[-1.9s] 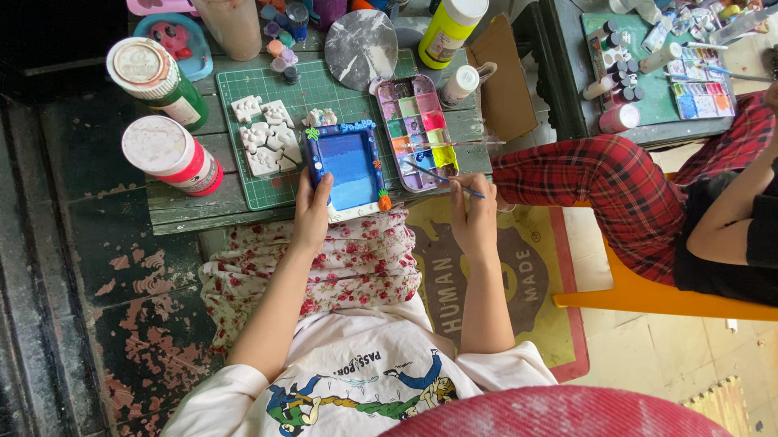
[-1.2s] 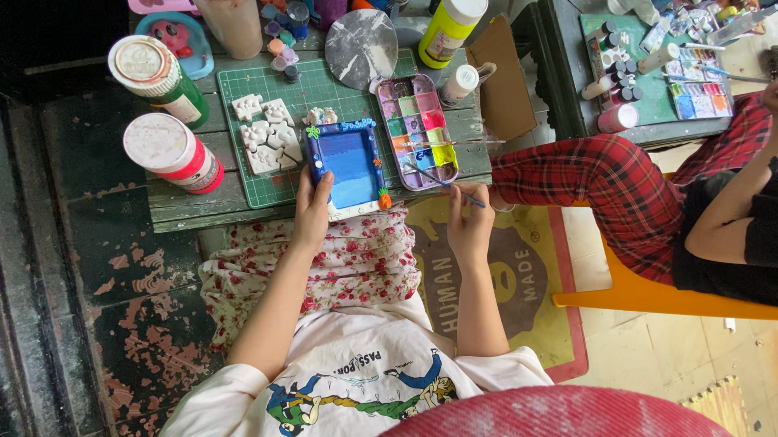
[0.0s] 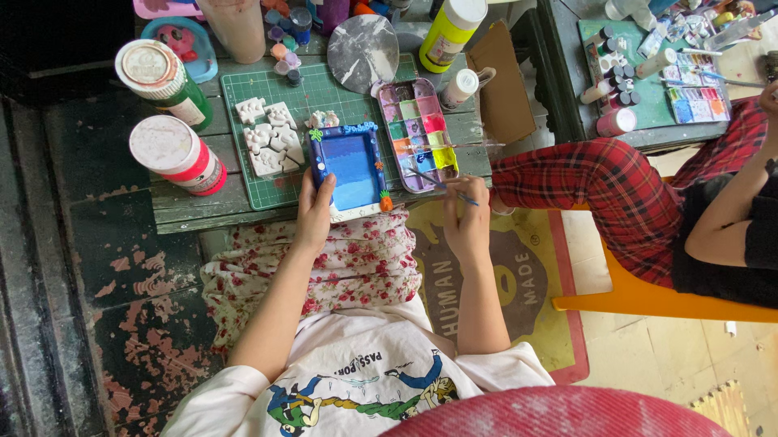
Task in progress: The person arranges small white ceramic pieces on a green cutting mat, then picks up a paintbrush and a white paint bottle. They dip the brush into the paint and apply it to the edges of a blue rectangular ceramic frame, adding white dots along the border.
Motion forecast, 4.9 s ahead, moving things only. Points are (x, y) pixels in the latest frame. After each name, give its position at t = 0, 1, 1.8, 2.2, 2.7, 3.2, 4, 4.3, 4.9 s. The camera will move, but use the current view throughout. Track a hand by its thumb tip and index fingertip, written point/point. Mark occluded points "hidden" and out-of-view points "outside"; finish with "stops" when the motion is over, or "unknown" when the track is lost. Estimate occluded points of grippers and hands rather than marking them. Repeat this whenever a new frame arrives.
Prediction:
blue rectangular ceramic frame: (350, 172) (355, 175) (362, 196) (370, 203) stops
blue-handled paintbrush: (442, 186) (461, 196) (430, 201) (413, 238) (406, 248) stops
left hand: (329, 176)/(330, 162) (337, 185)/(333, 163) (307, 200)/(351, 188) (309, 207)/(354, 195) stops
right hand: (454, 188)/(456, 188) (472, 204)/(468, 198) (450, 213)/(447, 210) (432, 243)/(436, 239) (420, 258)/(429, 250) stops

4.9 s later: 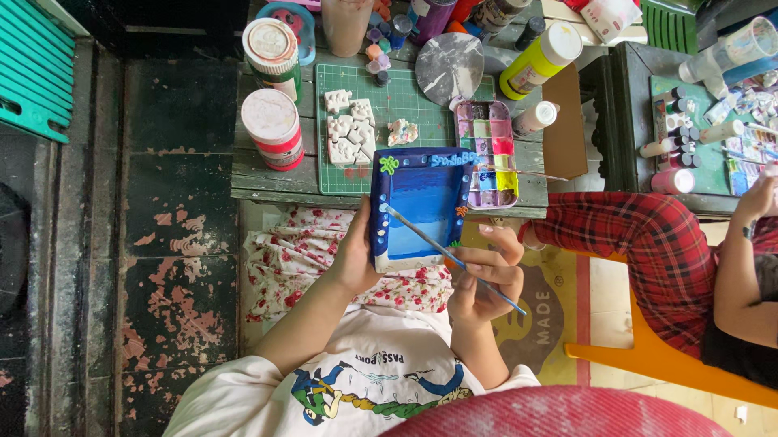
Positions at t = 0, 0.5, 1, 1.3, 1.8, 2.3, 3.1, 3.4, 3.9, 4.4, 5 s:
blue-handled paintbrush: (455, 260) (454, 259) (454, 259) (460, 263) (464, 263) (460, 262) (460, 262) (461, 261) (474, 268) (460, 273) (454, 270)
right hand: (466, 269)/(478, 268) (465, 269)/(477, 267) (467, 269)/(478, 268) (470, 271)/(481, 269) (472, 272)/(483, 269) (471, 271)/(482, 269) (471, 269)/(482, 268) (469, 268)/(481, 267) (487, 281)/(497, 274) (471, 282)/(481, 276) (462, 274)/(475, 274)

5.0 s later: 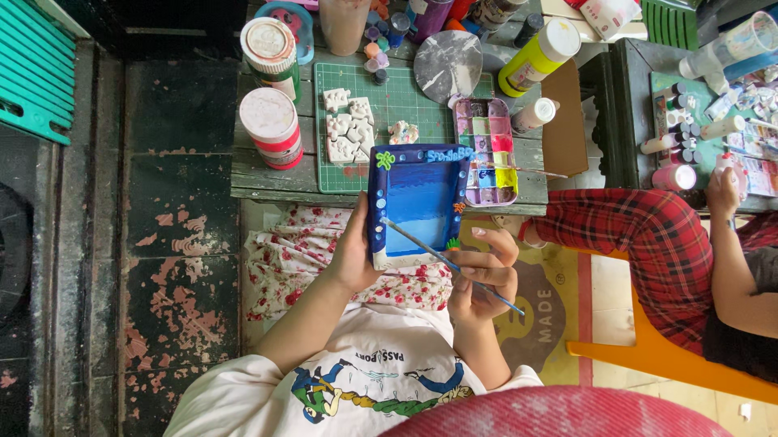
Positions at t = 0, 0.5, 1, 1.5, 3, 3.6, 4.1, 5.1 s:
right hand: (462, 271)/(475, 271) (469, 274)/(480, 272) (463, 274)/(477, 273) (463, 276)/(477, 276) (477, 264)/(486, 265) stops

